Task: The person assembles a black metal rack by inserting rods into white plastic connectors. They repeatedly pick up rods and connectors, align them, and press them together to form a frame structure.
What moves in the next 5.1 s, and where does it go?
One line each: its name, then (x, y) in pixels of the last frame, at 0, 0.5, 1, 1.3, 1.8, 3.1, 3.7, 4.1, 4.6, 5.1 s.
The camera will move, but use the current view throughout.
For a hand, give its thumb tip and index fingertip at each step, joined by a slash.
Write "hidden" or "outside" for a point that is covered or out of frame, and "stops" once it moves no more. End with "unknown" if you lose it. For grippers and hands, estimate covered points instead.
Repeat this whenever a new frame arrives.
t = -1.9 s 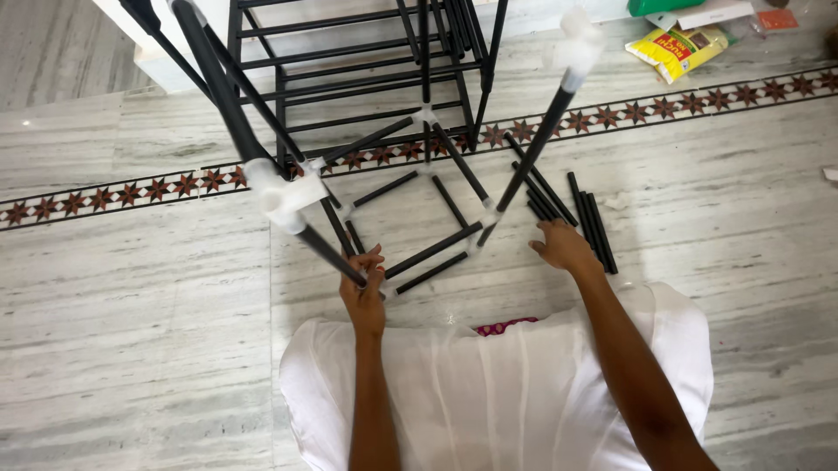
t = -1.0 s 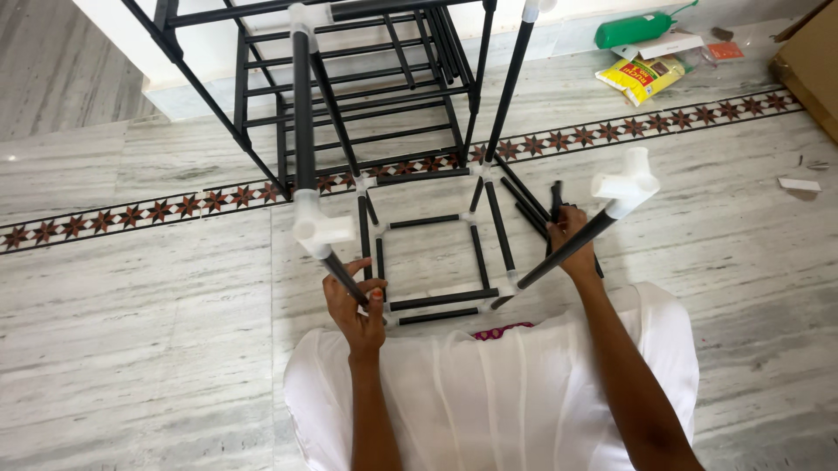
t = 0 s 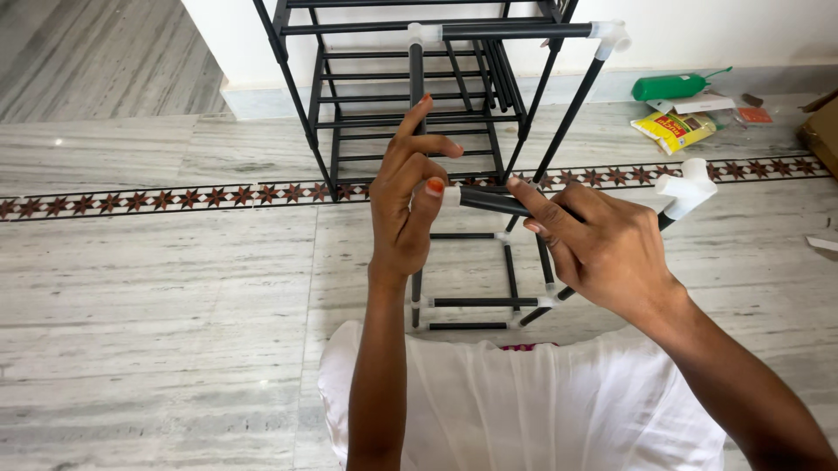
black rod frame with white connectors: (491, 196) (493, 196) (498, 200) (495, 204) (514, 207) (518, 181) (533, 178) (539, 166) (536, 161) (539, 139)
short black rod: (524, 207) (516, 202) (528, 198) (539, 199) (553, 200) (545, 187) (563, 192) (567, 179) (566, 168) hidden
left hand: (433, 177)/(443, 198) (458, 171)/(443, 198) (472, 176)/(445, 196) (445, 173)/(443, 181) (631, 218)/(628, 181) (628, 216)/(612, 188) (440, 90)/(495, 85) (438, 82)/(503, 79) (449, 66)/(513, 69) (540, 137)/(534, 114)
right hand: (535, 221)/(514, 182) (555, 205)/(505, 179) (556, 213)/(515, 184) (591, 231)/(569, 171) (689, 207)/(690, 183) (686, 200)/(666, 185) outside/(688, 110) outside/(711, 109) (781, 155)/(687, 73) (669, 120)/(619, 80)

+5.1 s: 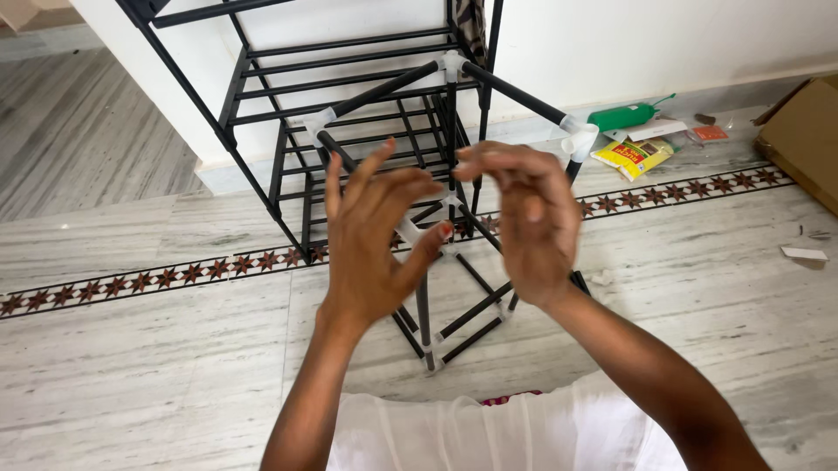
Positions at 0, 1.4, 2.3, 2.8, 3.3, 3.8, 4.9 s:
black rod frame with white connectors: (452, 216) (397, 238) (281, 275) (309, 340) (387, 315) (407, 324) (422, 317)
short black rod: hidden (499, 172) (235, 154) (233, 335) (380, 362) outside outside
short black rod: hidden (520, 307) (488, 333) (472, 352) (500, 382) (530, 334) (505, 226)
left hand: (442, 221)/(439, 197) (351, 311)/(345, 296) (224, 429)/(262, 418) outside outside/(501, 447) outside (289, 415)/(309, 401)
right hand: (537, 210)/(496, 170) (532, 324)/(533, 316) (481, 338)/(486, 346) (466, 350)/(461, 360) (483, 381)/(482, 372) (493, 370)/(494, 350) (518, 248)/(522, 233)

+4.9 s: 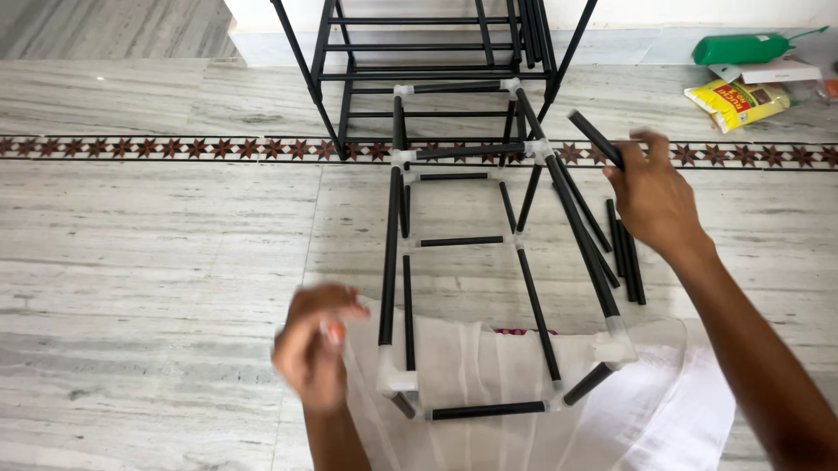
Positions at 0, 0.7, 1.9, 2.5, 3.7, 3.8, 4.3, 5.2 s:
black rod frame with white connectors: (478, 242) (478, 242) (567, 221) (437, 171) (457, 167) (455, 168) stops
short black rod: (402, 406) hidden hidden (398, 325) hidden hidden hidden hidden
short black rod: (602, 144) (639, 10) (681, 159) (599, 180) (545, 246) (545, 247) (547, 238) (514, 239)
black metal shelf rack: (439, 65) (444, 56) (599, 125) stops
left hand: (339, 315)/(361, 303) (367, 212)/(381, 212) (440, 281)/(445, 241) (382, 223)/(371, 202) (426, 261)/(405, 261) (428, 262)/(406, 258) (401, 236)/(383, 209) (393, 227)/(387, 225)
right hand: (610, 174)/(620, 157) (607, 57)/(625, 33) (652, 189)/(647, 171) (570, 199)/(560, 188) (540, 244)/(537, 244) (540, 245)/(537, 245) (541, 237)/(539, 236) (523, 228)/(515, 261)

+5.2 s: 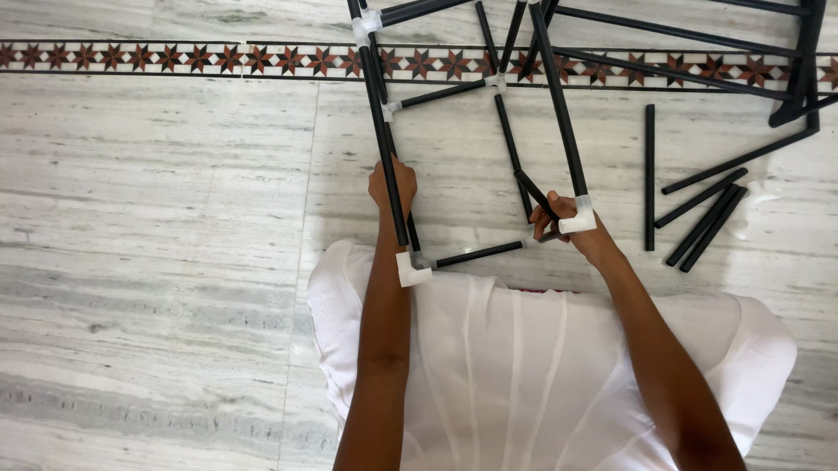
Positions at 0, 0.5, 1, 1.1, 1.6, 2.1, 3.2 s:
short black rod: (540, 199) (544, 203) (554, 192) (556, 191) (573, 183) (564, 185) (587, 190)
left hand: (401, 168)/(395, 166) (404, 170)/(398, 169) (406, 164)/(388, 147) (407, 163)/(391, 150) (409, 160)/(401, 159) (350, 122)/(376, 110) outside
right hand: (551, 188)/(538, 224) (555, 188)/(543, 225) (570, 180)/(555, 216) (573, 179)/(556, 215) (592, 170)/(566, 204) (583, 200)/(581, 188) (601, 168)/(600, 132)

